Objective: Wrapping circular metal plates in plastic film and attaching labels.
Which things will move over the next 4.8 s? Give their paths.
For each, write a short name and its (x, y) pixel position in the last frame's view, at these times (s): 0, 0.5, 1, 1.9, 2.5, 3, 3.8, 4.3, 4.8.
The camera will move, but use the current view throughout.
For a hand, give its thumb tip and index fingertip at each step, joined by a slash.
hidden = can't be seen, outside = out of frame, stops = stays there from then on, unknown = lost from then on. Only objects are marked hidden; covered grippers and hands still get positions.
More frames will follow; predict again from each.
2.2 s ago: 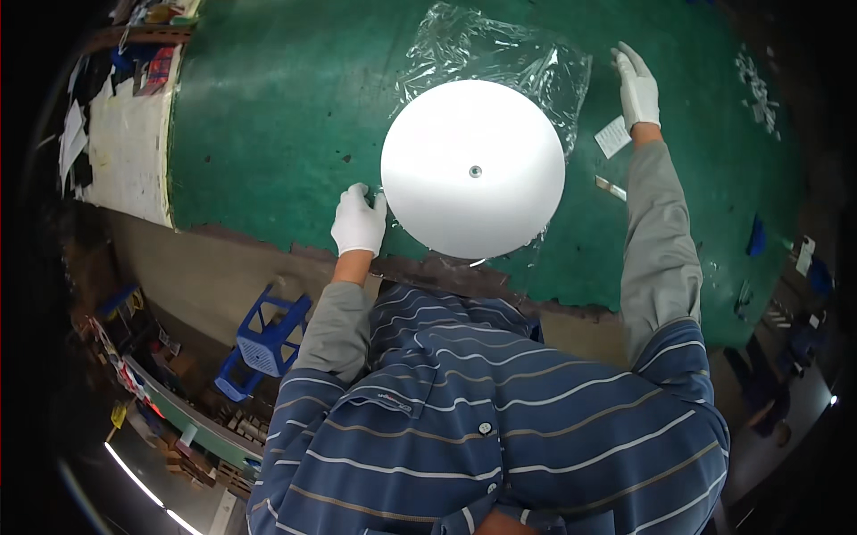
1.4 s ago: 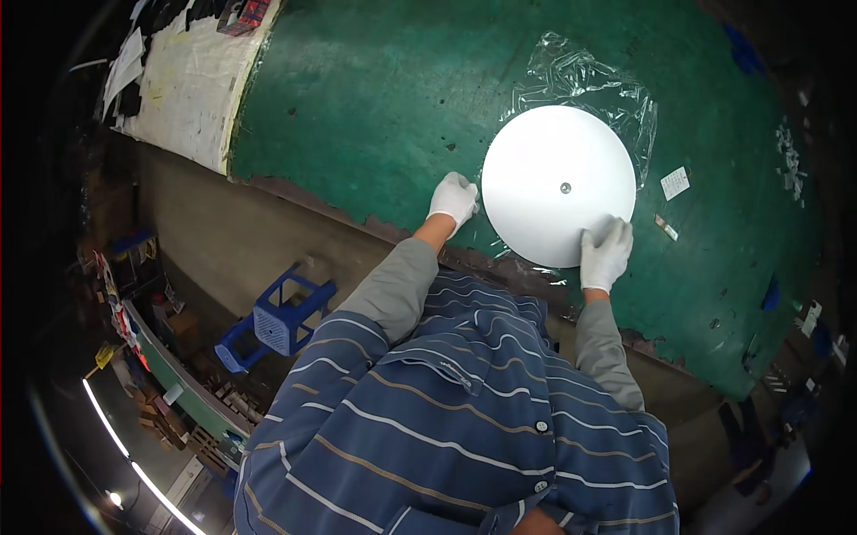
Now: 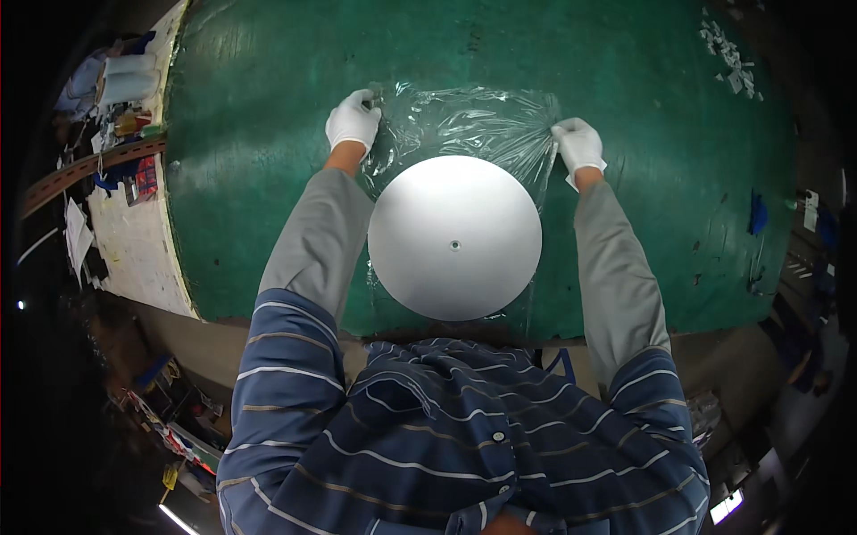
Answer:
large clear plastic film sheet: (462, 140) (454, 144) (455, 201) (469, 210) (477, 150) (440, 153) (446, 164) (471, 163) (454, 161)
small metal knife: (593, 222) (593, 222) (593, 222) (590, 220) (588, 219) (604, 225) (450, 164) (508, 197) (555, 227)
left hand: (376, 114)/(348, 95) (361, 121)/(370, 116) (397, 210)/(377, 193) (440, 230)/(429, 182) (466, 106)/(456, 102) (472, 146)/(492, 120) (499, 113)/(499, 106) (499, 110)/(500, 103) (495, 99)/(498, 93)
right hand: (552, 131)/(559, 126) (559, 156)/(552, 148) (531, 228)/(544, 220) (582, 216)/(586, 189) (597, 231)/(601, 222) (609, 235)/(609, 231) (466, 173)/(467, 167) (403, 159)/(405, 155) (591, 175)/(592, 171)

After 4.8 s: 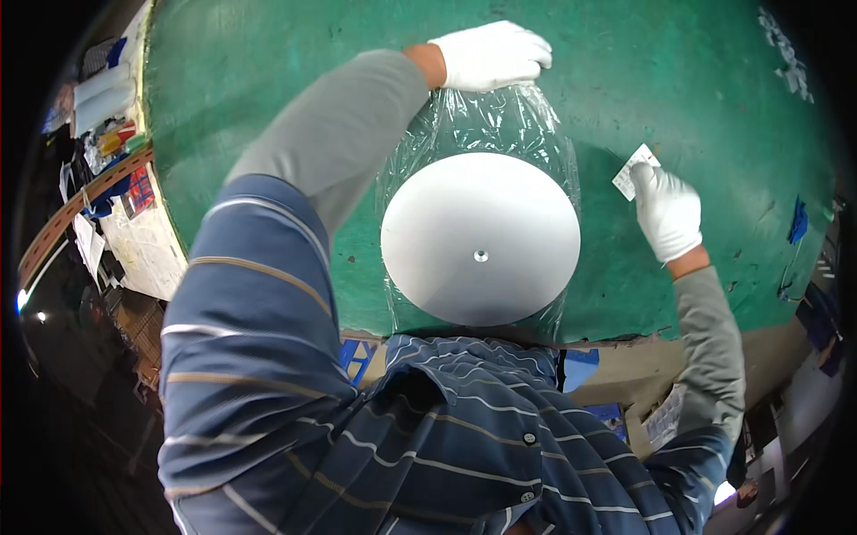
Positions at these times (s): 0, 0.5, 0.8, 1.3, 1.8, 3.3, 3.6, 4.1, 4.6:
round silver metal plate: (481, 243) (481, 243) (481, 243) (481, 243) (481, 243) (485, 294) (482, 313) (477, 363) (490, 390)
large clear plastic film sheet: (482, 144) (475, 131) (475, 131) (484, 127) (477, 141) (484, 244) (489, 277) (473, 386) (489, 423)
small metal knife: (598, 234) (631, 257) (643, 248) hidden hidden hidden hidden hidden (642, 256)
narrow clear plastic film strip: hidden (227, 181) (250, 328) (361, 403) hidden hidden hidden hidden hidden
left hand: (534, 77)/(537, 68) (202, 183)/(199, 182) (229, 379)/(230, 379) (320, 317)/(310, 312) (396, 156)/(384, 147) (433, 241)/(423, 233) (441, 306)/(428, 286) (437, 401)/(427, 394) (438, 430)/(423, 441)
right hand: (645, 179)/(647, 175) (629, 265)/(624, 258) (639, 254)/(637, 247) (587, 157)/(615, 139) (593, 155)/(586, 152) (562, 271)/(570, 252) (558, 313)/(565, 297) (559, 393)/(559, 392) (549, 411)/(556, 405)

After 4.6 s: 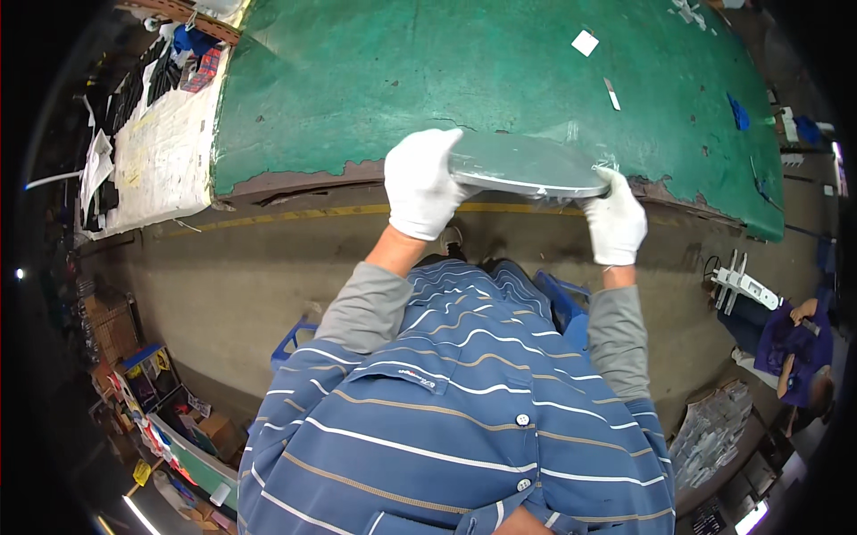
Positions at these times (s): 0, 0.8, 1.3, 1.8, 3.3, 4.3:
round silver metal plate: (525, 166) (490, 208) (489, 159) (493, 66) (496, 38) (463, 26)
large clear plastic film sheet: (536, 174) (494, 207) (507, 169) (471, 161) (495, 160) (495, 160)
thin clear protective film: hidden hidden (489, 157) (494, 60) (496, 32) (523, 38)
left hand: (478, 162)/(466, 132) (437, 249)/(450, 243) (438, 193)/(443, 196) (432, 86)/(439, 97) (456, 55)/(458, 74) (408, 52)/(412, 71)
right hand: (595, 198)/(598, 172) (544, 259)/(538, 247) (541, 205)/(534, 199) (531, 114)/(525, 120) (548, 68)/(544, 81) (533, 30)/(553, 21)

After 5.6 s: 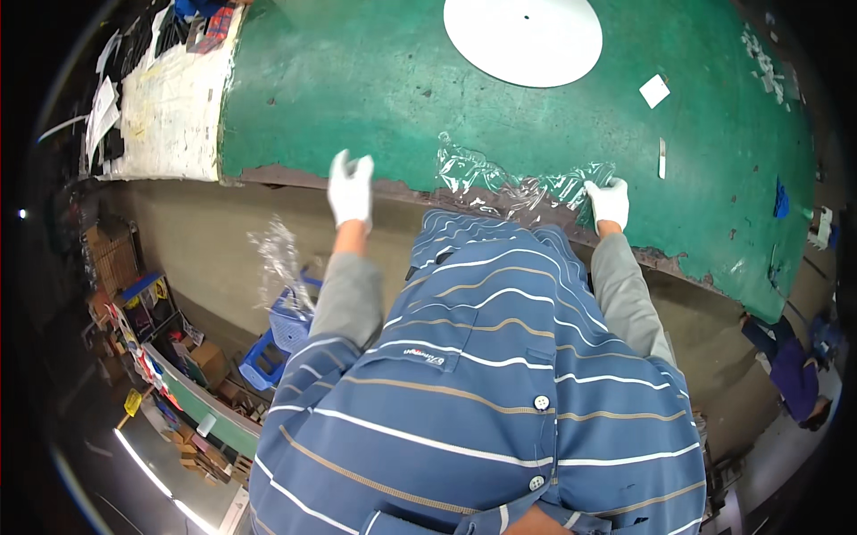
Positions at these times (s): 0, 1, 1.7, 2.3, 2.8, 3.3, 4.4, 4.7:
round silver metal plate: (524, 29) (524, 29) (524, 29) (524, 29) (524, 29) (522, 47) (534, 149) (546, 108)
large clear plastic film sheet: (520, 190) (496, 254) (541, 32) (518, 67) (519, 55) (519, 91) (525, 184) (538, 147)
left hand: (354, 161)/(343, 159) (371, 216)/(368, 205) outside outside outside outside (496, 119)/(477, 124) (513, 81)/(479, 85)
right hand: (597, 189)/(613, 185) (769, 353)/(772, 339) outside (604, 3)/(612, 8) (582, 7)/outside (580, 28)/(585, 25) (593, 155)/(591, 151) (621, 121)/(620, 124)

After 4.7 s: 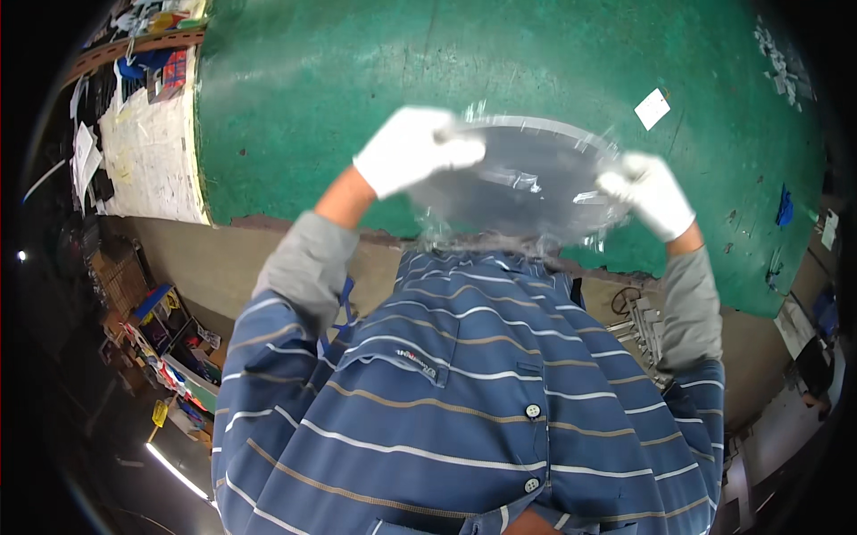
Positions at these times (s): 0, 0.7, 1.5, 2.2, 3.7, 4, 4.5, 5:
round silver metal plate: (520, 181) (569, 158) (495, 247) (456, 308) (492, 223) stops
large clear plastic film sheet: (520, 190) (567, 170) (497, 249) (458, 298) (494, 221) (494, 215) (494, 226) (490, 238)
left hand: (482, 154)/(446, 156) outside (449, 189)/(445, 204) (431, 277)/(440, 273) (423, 234)/(427, 237) (420, 229)/(408, 225) (432, 173)/(426, 169) (401, 185)/(387, 167)
right hand: (606, 181)/(606, 178) (745, 100)/(727, 59) (547, 208)/(535, 199) (521, 301)/(515, 294) (553, 267)/(555, 264) (555, 266)/(558, 259) (579, 216)/(590, 211) (605, 251)/(609, 237)

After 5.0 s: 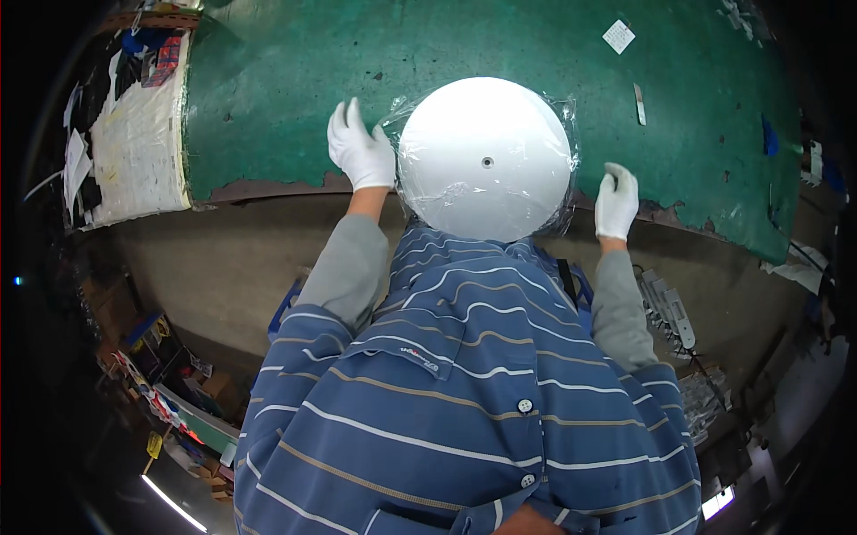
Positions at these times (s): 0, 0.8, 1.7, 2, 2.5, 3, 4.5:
round silver metal plate: (485, 160) (486, 164) (492, 85) (513, 118) (532, 90) (530, 62) (484, 90)
large clear plastic film sheet: (485, 171) (488, 175) (489, 87) (509, 109) (527, 84) (524, 64) (483, 105)
left hand: (385, 122)/(370, 104) (424, 201)/(423, 201) (420, 122)/(390, 93) (439, 145)/(421, 105) (469, 56)/(434, 15) (463, 15)/(436, 26) (388, 135)/(380, 140)
right hand: (608, 175)/(609, 162) (559, 207)/(542, 204) (587, 129)/(575, 129) (633, 169)/(613, 164) (659, 119)/(649, 129) (625, 82)/(619, 90) (574, 142)/(582, 140)

